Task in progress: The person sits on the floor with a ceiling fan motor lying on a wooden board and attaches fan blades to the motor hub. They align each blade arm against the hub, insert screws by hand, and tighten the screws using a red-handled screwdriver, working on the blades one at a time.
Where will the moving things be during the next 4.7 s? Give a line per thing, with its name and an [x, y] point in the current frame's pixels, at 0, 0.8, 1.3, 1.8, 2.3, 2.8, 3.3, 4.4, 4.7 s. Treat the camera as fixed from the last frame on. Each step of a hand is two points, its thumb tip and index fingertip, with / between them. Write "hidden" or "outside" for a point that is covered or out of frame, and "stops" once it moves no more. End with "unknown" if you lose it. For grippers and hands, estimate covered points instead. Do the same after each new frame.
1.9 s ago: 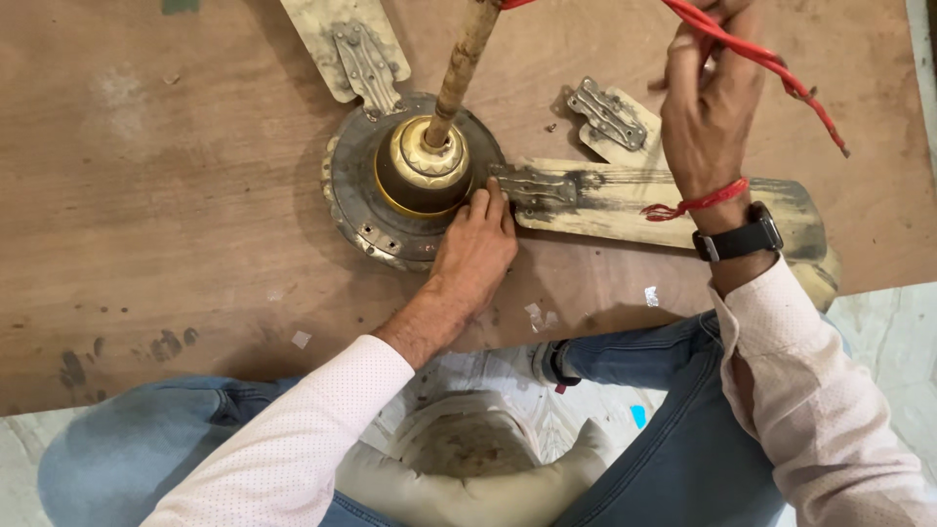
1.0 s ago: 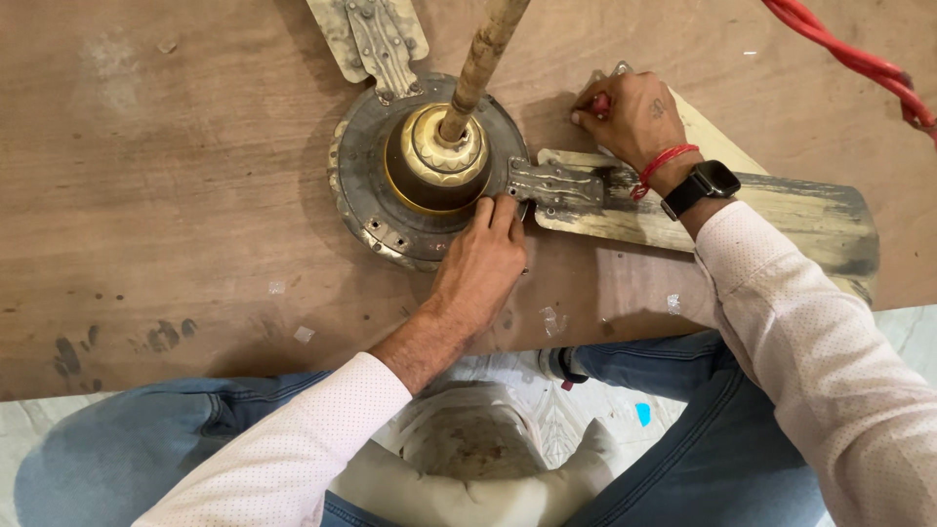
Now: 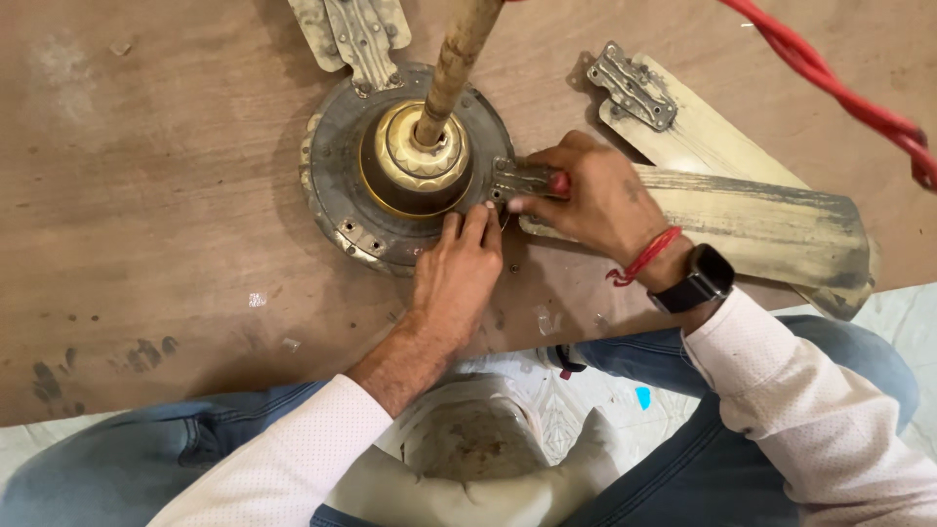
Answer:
red-handled screwdriver: [559, 183] [549, 196] [546, 197] [547, 197] [554, 196] [556, 197] [555, 195] [576, 185] [576, 186]
cream fan blade with dark streaks: [688, 220] [692, 216] [690, 217] [687, 200] [688, 232] [686, 232] [684, 229] [688, 209] [686, 210]
left hand: [465, 281]/[484, 210] [475, 271]/[488, 205] [476, 272]/[487, 206] [480, 269]/[491, 206] [474, 267]/[489, 208] [472, 266]/[487, 207] [470, 269]/[487, 206] [475, 262]/[489, 205] [478, 260]/[489, 204]
right hand: [518, 209]/[526, 165] [524, 217]/[526, 167] [524, 216]/[523, 165] [527, 213]/[522, 162] [513, 226]/[525, 171] [513, 228]/[530, 174] [514, 228]/[526, 172] [552, 251]/[570, 151] [549, 252]/[568, 150]

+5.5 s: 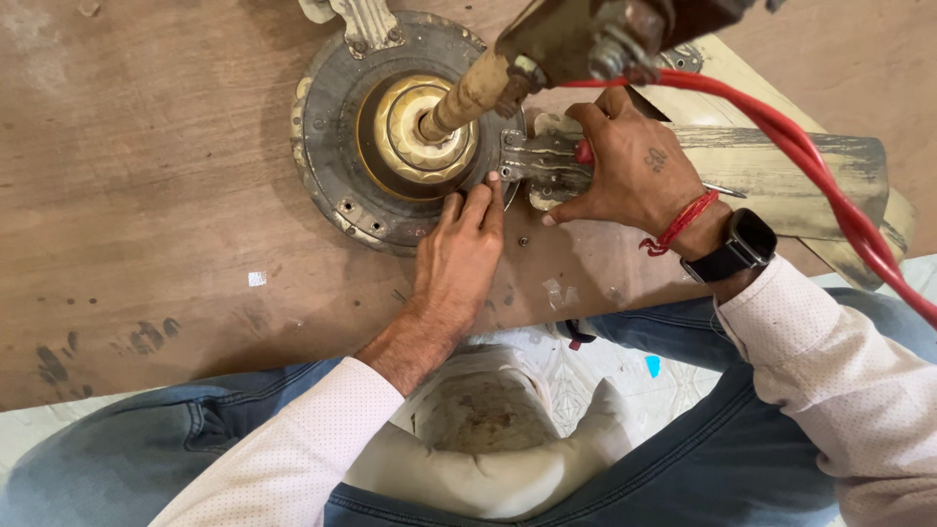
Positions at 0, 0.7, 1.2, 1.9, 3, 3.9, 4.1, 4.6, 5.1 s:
red-handled screwdriver: [584, 151] [591, 150] [593, 158] [593, 161] [592, 160] [617, 109] [596, 132] [558, 162] [558, 160]
small metal screw: hidden hidden hidden hidden hidden hidden [536, 121] [509, 159] [509, 163]
left hand: [477, 236]/[491, 175] [504, 229]/[435, 164] [509, 233]/[365, 109] [508, 220]/[369, 124] [507, 216]/[367, 124] [504, 208]/[353, 123] stops
right hand: [551, 224]/[576, 113] [558, 233]/[576, 104] [560, 229]/[575, 113] [556, 223]/[572, 111] [552, 222]/[574, 113] [588, 83]/[575, 65] [551, 129]/[540, 115] [521, 177]/[517, 149] [514, 172]/[509, 148]

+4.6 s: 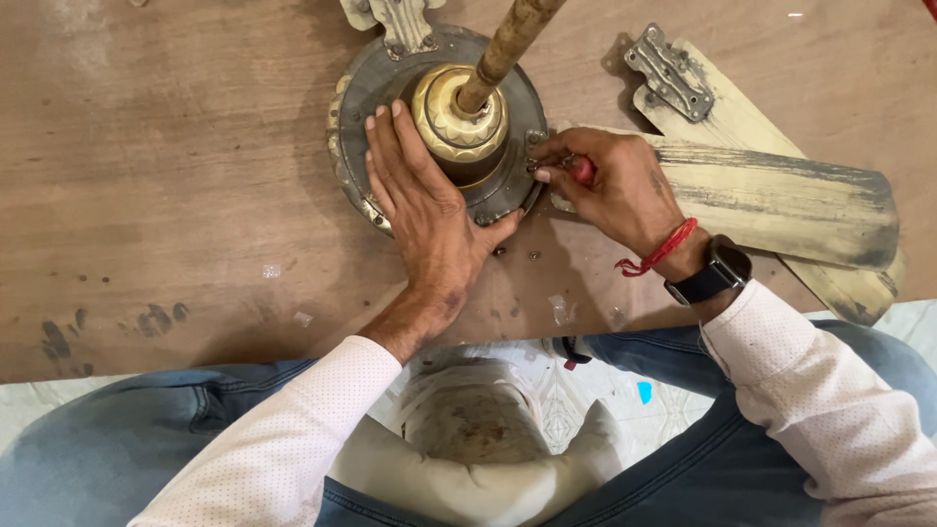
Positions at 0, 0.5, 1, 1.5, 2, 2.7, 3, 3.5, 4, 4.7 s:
red-handled screwdriver: [581, 170] [583, 166] [581, 168] [573, 170] [585, 155] [629, 130] [625, 109] [670, 153] [655, 147] [625, 145]
right hand: [545, 181]/[543, 155] [540, 174]/[538, 152] [544, 174]/[538, 157] [535, 170]/[544, 157] [530, 167]/[563, 155] [618, 97]/[634, 40] [620, 106]/[637, 50] [689, 142]/[735, 78] [681, 138]/[719, 80] [649, 134]/[676, 90]

